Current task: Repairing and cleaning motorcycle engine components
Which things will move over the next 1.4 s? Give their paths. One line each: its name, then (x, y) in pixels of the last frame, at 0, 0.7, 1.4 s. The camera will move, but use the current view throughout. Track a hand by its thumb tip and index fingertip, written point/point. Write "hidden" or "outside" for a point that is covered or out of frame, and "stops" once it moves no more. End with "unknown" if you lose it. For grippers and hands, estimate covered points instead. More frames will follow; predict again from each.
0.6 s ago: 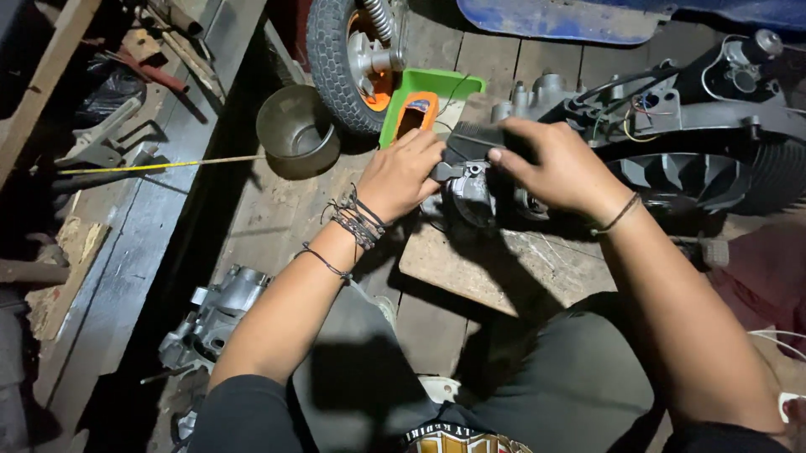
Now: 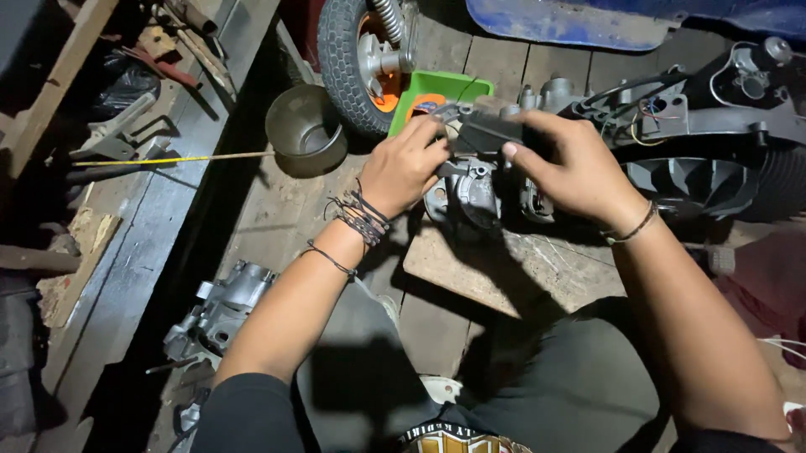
flat black part with metal end: (489, 133) (534, 110) (528, 125)
left hand: (448, 160)/(443, 148) (472, 196)/(481, 181) (468, 210)/(470, 206)
right hand: (514, 154)/(508, 127) (545, 130)/(555, 102) (541, 144)/(549, 117)

